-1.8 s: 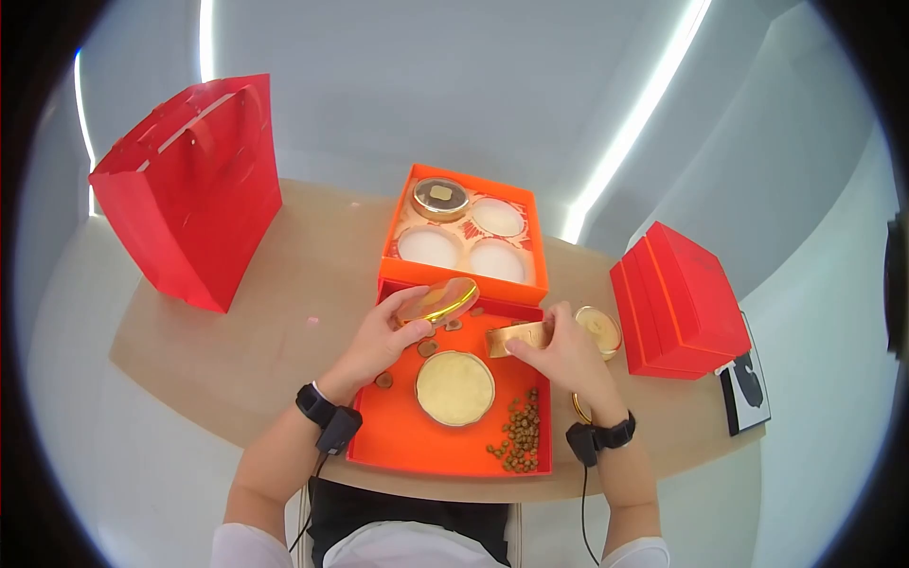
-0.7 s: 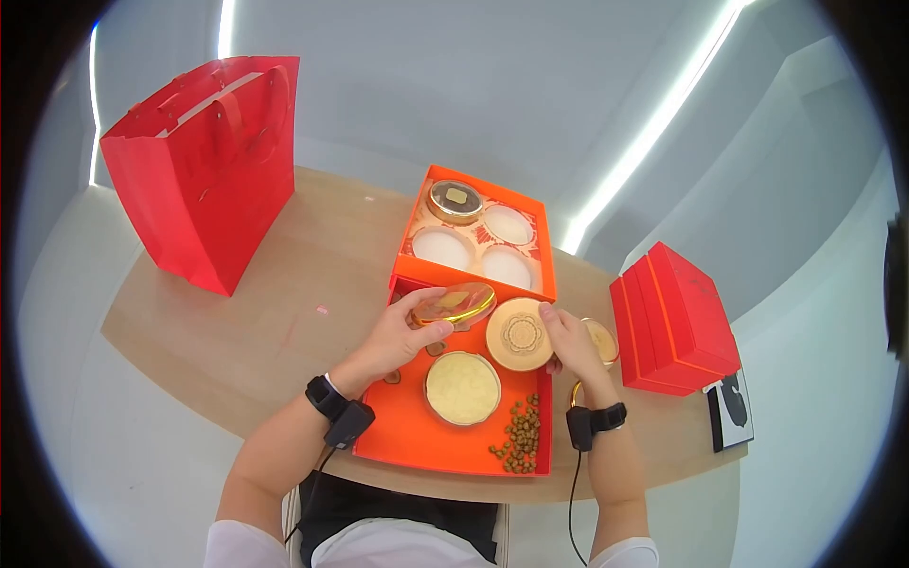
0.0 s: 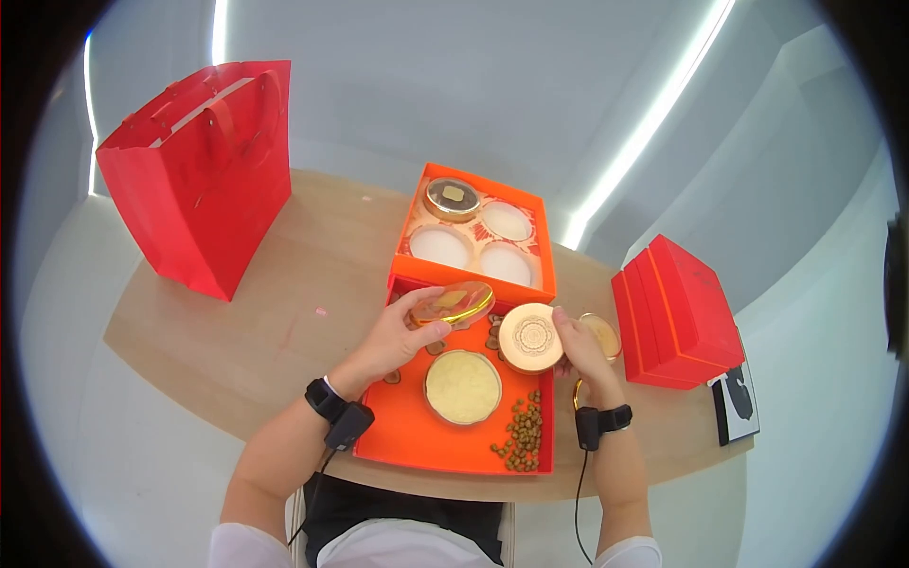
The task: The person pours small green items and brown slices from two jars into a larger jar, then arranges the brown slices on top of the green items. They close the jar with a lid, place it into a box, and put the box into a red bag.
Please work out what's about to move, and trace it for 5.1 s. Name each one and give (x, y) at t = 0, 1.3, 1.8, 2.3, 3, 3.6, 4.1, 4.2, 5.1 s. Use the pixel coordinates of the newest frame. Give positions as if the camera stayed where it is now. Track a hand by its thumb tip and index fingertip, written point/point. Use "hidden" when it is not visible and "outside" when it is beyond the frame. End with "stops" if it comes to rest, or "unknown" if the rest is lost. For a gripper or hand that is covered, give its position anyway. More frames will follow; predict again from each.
round gold jar: (533, 338) (520, 368) (503, 377) (496, 382) (343, 244) (330, 270) stops
clear lid with gold rim: (452, 304) (489, 355) (485, 367) (486, 375) (329, 233) (320, 262) stops
left hand: (449, 325)/(443, 292) (482, 400)/(488, 327) (475, 423)/(491, 342) (477, 430)/(495, 348) (350, 273)/(322, 209) (336, 298)/(316, 243) (413, 204)/(396, 169) (449, 202)/(430, 168) (468, 219)/(462, 172)
right hand: (563, 304)/(545, 335) (518, 417)/(537, 388) (507, 421)/(535, 364) (498, 428)/(530, 377) (547, 388)/(580, 351) (553, 385)/(578, 351) (548, 388)/(571, 353) (549, 387)/(572, 351) (551, 381)/(569, 348)

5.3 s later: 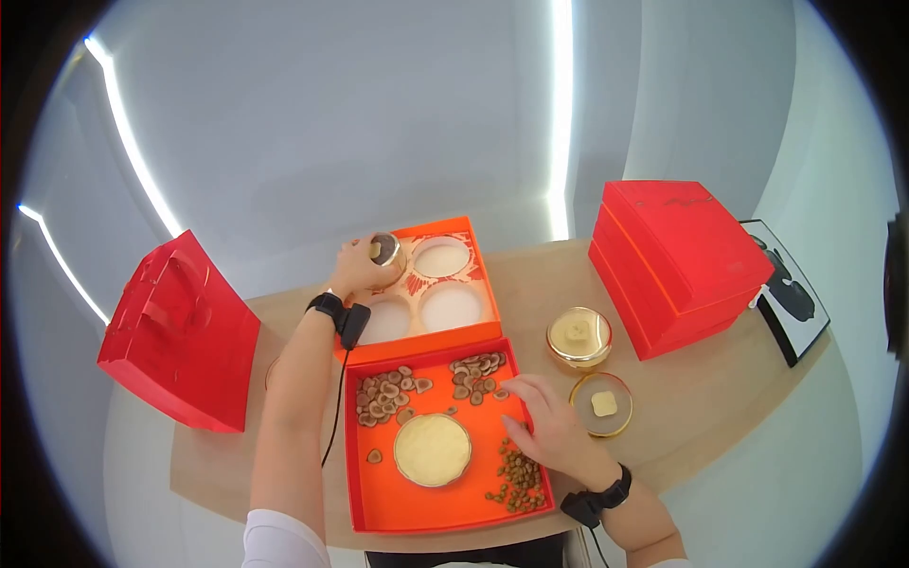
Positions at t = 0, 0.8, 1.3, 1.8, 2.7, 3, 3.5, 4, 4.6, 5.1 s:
round gold jar: (386, 254) (427, 443) (419, 482) (419, 483) (416, 480) (402, 483) (377, 486) (384, 478) (384, 471) (404, 452)
clear lid with silver rim: (381, 250) (421, 432) (412, 480) (367, 452) (368, 418) (369, 412) (349, 412) (339, 409) (350, 395) (350, 432)
bunch of dark brown slices: hidden (435, 429) (434, 471) (439, 468) (438, 469) (408, 475) (376, 492) (382, 499) stops
left hand: (395, 270)/(376, 231) (432, 489)/(432, 400) (428, 540)/(425, 451) (375, 502)/(377, 409) (377, 445)/(370, 396) (371, 438)/(374, 390) (347, 439)/(352, 388) (326, 429)/(350, 394) (342, 409)/(362, 380) (371, 482)/(348, 392)
right hand: (507, 420)/(506, 384) (476, 484)/(484, 389) (425, 533)/(435, 417) (432, 536)/(428, 442) (438, 526)/(414, 456) (429, 525)/(398, 462) (410, 513)/(360, 488) (414, 500)/(377, 500) (412, 494)/(377, 492) (426, 497)/(398, 438)

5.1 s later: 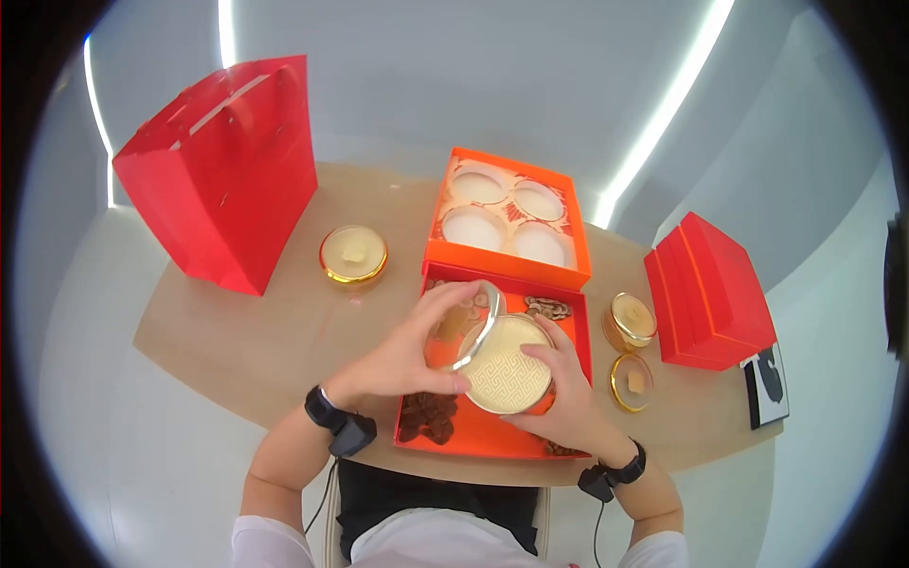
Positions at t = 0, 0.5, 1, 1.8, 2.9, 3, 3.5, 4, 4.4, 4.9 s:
round gold jar: (506, 364) (525, 369) (356, 334) (316, 339) stops
clear lid with silver rim: (463, 327) (518, 364) (345, 329) (310, 335) stops
round gold jar with pale yellow lining: (514, 346) (514, 346) (514, 346) (514, 346) (515, 348) (515, 347) (508, 363) (507, 364) (518, 374) (518, 374)
small green pellet: hidden hidden hidden hidden hidden hidden hidden hidden (565, 369) (507, 367)
left hand: (470, 387)/(474, 285) (510, 428)/(537, 333) (367, 380)/(344, 291) (317, 362)/(295, 290) (481, 361)/(492, 336) (481, 368)/(490, 344) (476, 384)/(475, 372) (475, 385)/(473, 373) (482, 393)/(481, 378) (483, 391)/(484, 378)
right hand: (506, 416)/(520, 346) (510, 426)/(547, 324) (564, 378)/(588, 308) (634, 327)/(648, 304) (578, 360)/(580, 345) (569, 368)/(571, 350) (537, 404)/(541, 382) (560, 393)/(561, 385) (566, 376)/(570, 367) (565, 395)/(569, 383)

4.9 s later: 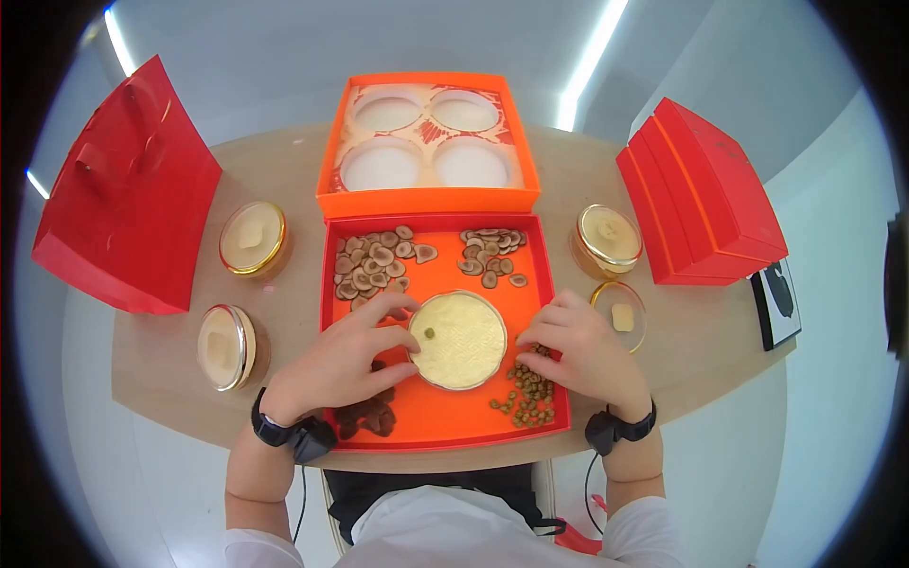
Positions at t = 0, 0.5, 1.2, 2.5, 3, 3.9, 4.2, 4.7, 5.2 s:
small green pellet: hidden hidden hidden (501, 337) (424, 357) stops
small green pellet: hidden hidden hidden hidden hidden (517, 324) (446, 343) stops
right hand: (524, 360)/(526, 344) (524, 366)/(531, 358) (521, 350)/(524, 339) (509, 346)/(509, 333) (534, 338)/(526, 324) (524, 334)/(522, 325) (516, 337)/(514, 326) (526, 384)/(532, 376) (518, 371)/(523, 360)

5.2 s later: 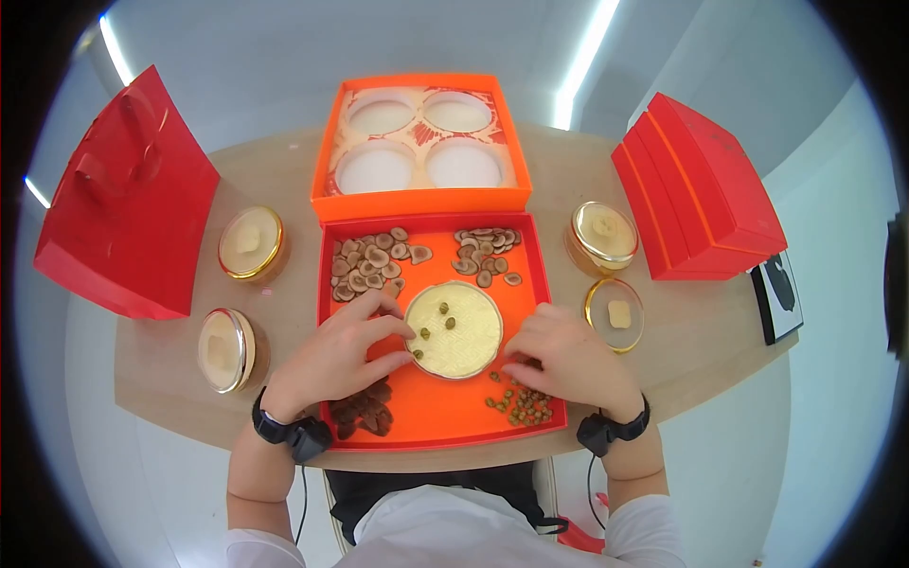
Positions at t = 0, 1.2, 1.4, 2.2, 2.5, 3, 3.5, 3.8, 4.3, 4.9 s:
left hand: (406, 362)/(406, 339) (404, 363)/(410, 330) (404, 360)/(409, 331) (407, 363)/(409, 341) (406, 362)/(407, 341) (405, 362)/(408, 342) (405, 361)/(408, 341) (406, 362)/(409, 342) (409, 369)/(415, 346) (452, 419)/(460, 411)
right hand: (513, 369)/(518, 358) (519, 370)/(524, 360) (519, 379)/(525, 371) (534, 336)/(526, 325) (535, 344)/(528, 342) (529, 388)/(515, 380) (520, 393)/(514, 385) (506, 356)/(504, 342) (511, 387)/(508, 377) (516, 378)/(515, 365)

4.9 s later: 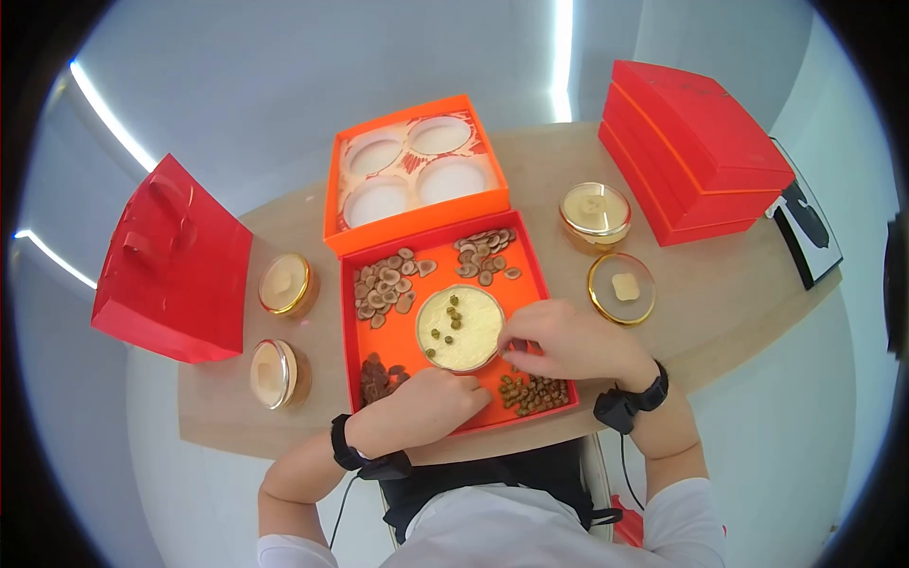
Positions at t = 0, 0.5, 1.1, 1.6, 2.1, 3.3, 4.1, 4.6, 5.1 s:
clear lid with silver rim: (271, 373) (271, 373) (271, 373) (271, 373) (271, 373) (271, 373) (272, 369) (260, 319) (273, 284)
round gold jar with pale yellow lining: (460, 328) (460, 328) (461, 328) (508, 322) (501, 322) (498, 301) stops
left hand: (468, 408)/(476, 401) (460, 361)/(467, 349) (408, 342)/(414, 325) (395, 339)/(401, 323) (397, 340)/(401, 326) (405, 385)/(403, 381) (289, 396)/(253, 344) (283, 346)/(250, 290) (284, 311)/(249, 259)
right hand: (511, 360)/(511, 348) (498, 337)/(499, 325) (512, 332)/(510, 325) (541, 300)/(545, 297) (516, 363)/(516, 341) (513, 398)/(517, 388) (508, 381)/(508, 369) (505, 364)/(503, 353) (504, 345)/(503, 337)

